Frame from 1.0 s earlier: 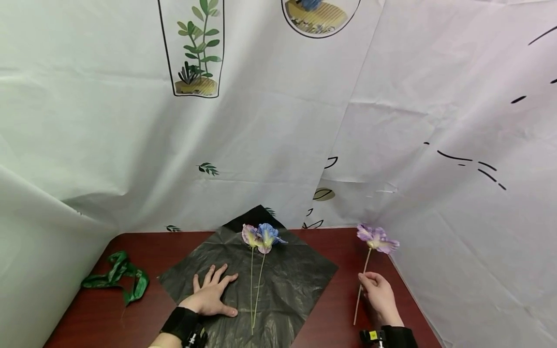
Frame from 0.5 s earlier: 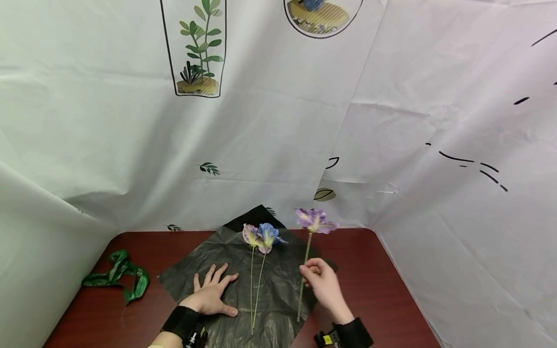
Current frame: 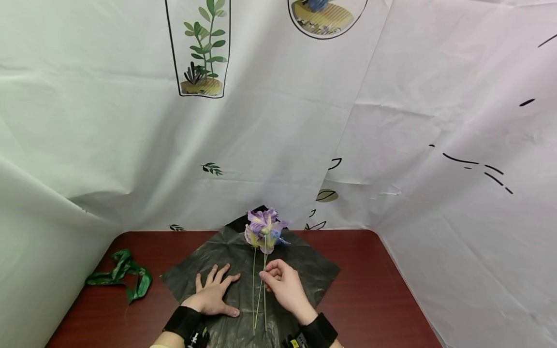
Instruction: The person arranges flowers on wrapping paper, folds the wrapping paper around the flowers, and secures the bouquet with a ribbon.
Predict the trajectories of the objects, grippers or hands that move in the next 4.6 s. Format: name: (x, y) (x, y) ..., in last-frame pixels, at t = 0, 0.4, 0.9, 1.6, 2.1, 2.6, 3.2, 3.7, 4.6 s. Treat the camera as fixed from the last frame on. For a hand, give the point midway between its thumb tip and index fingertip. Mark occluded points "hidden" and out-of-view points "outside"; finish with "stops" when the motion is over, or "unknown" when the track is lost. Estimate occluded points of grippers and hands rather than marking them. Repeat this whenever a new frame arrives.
purple artificial flower: (265, 240) (249, 247) (246, 244) (244, 238) (256, 245) (259, 243) (259, 246) stops
right hand: (262, 276) (251, 277) (245, 277) (246, 273) (256, 276) (258, 275) (257, 279) (256, 279) (265, 297)

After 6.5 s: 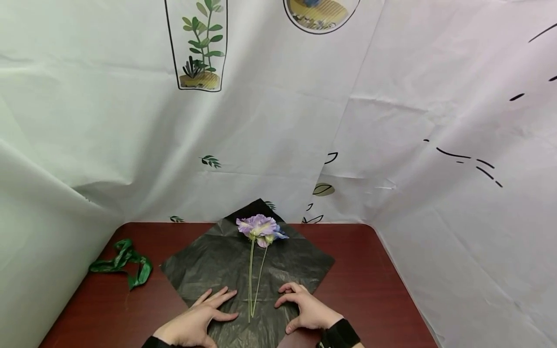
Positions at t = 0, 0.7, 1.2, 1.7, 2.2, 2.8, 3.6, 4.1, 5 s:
left hand: (232, 338) (227, 324) (227, 330) (219, 317) (212, 321) (217, 317) (207, 307) (216, 294) (264, 323)
right hand: (280, 323) (285, 324) (292, 315) (292, 316) (294, 317) (297, 320) (297, 314) stops

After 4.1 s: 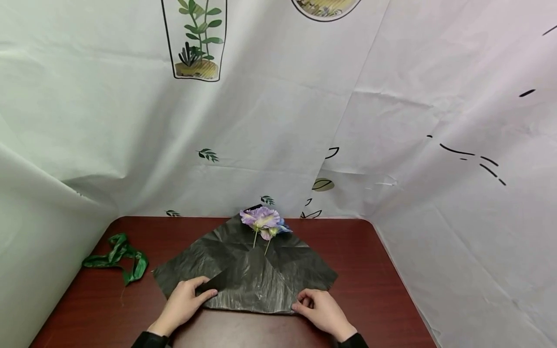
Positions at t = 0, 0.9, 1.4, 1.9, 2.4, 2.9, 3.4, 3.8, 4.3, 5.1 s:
left hand: (214, 291) (263, 320) (263, 320) (264, 315) (263, 318) (260, 331) (247, 332) (230, 328) (226, 330) (231, 336)
right hand: (295, 310) (296, 309) (272, 301) (268, 308) (270, 308) (276, 306) (284, 303) unknown

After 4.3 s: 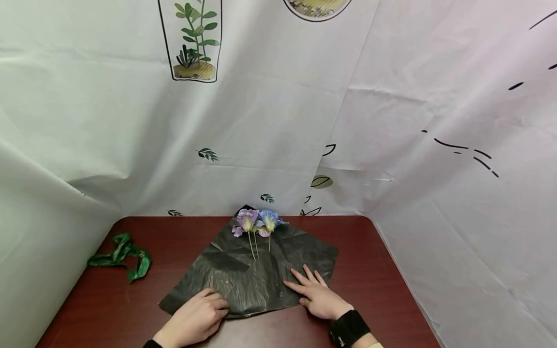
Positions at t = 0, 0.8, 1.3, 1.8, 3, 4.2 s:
black wrapping paper: (252, 269) (257, 271) (258, 270) (262, 268) (277, 258) (278, 260)
left hand: (228, 323) (233, 330) (237, 325) (246, 315) (289, 289) (278, 290)
right hand: (292, 295) (274, 307) (273, 304) (271, 305) (275, 312) (276, 308)

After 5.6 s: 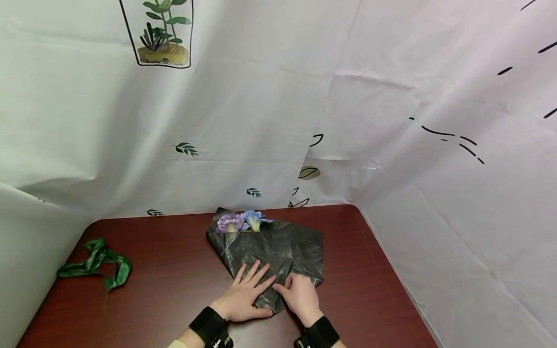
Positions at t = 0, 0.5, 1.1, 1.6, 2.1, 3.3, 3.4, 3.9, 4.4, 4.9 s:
right hand: (280, 293) (285, 285) (287, 281) (295, 271) (296, 271) (296, 271) (295, 271) (275, 319) (271, 326) (265, 336)

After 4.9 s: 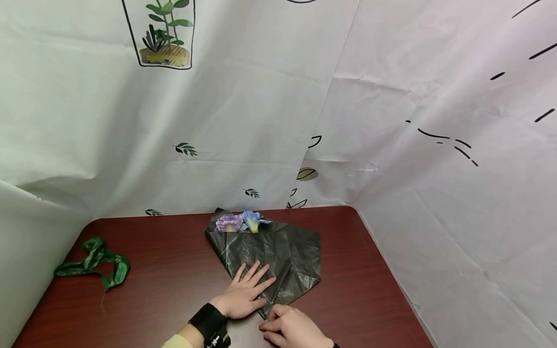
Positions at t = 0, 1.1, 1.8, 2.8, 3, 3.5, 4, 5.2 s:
left hand: (274, 293) (273, 296) (273, 300) (272, 299) (271, 297) (254, 280) (234, 264) (267, 293)
right hand: (262, 336) (263, 334) (279, 302) (269, 303) (266, 307) (265, 309) (264, 311) (269, 309)

